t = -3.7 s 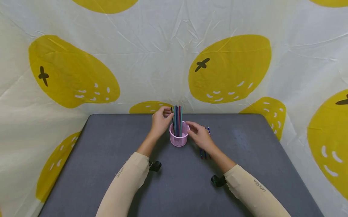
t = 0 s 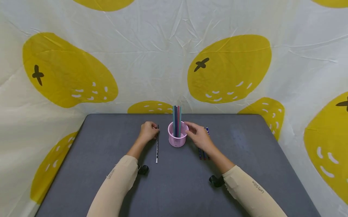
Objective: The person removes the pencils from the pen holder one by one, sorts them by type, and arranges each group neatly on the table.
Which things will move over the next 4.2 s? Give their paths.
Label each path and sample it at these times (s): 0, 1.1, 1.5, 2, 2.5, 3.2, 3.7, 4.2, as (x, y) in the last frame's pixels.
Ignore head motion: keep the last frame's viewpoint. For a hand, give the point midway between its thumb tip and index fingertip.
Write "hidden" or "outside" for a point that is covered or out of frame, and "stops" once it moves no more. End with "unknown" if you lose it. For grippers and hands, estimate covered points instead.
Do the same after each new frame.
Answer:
left hand: (161, 130) (158, 132) (159, 131) (159, 132) (160, 122) (176, 116) stops

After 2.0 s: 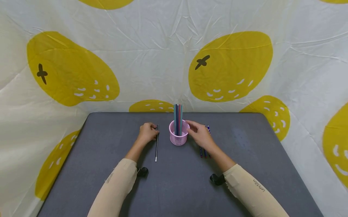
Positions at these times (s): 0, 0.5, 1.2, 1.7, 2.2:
left hand: (161, 130) (161, 120) (177, 114) stops

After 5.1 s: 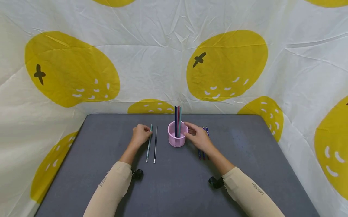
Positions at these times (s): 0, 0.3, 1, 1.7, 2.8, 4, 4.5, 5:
left hand: (154, 132) (154, 132) (154, 132) (157, 122) (183, 114) (186, 112) stops

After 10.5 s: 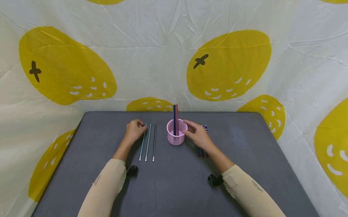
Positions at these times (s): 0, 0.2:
left hand: (148, 126) (151, 119)

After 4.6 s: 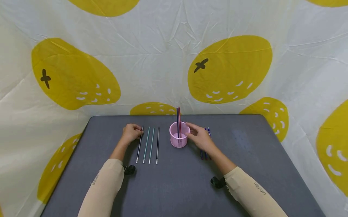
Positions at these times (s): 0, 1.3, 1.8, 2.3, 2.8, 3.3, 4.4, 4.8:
dark blue pencil: (178, 124) (178, 124) (178, 124) (178, 124) (178, 124) (178, 123) (175, 117) (170, 109)
left hand: (145, 132) (147, 133) (147, 127) (163, 116) (178, 114) (180, 114) (178, 105) (172, 94)

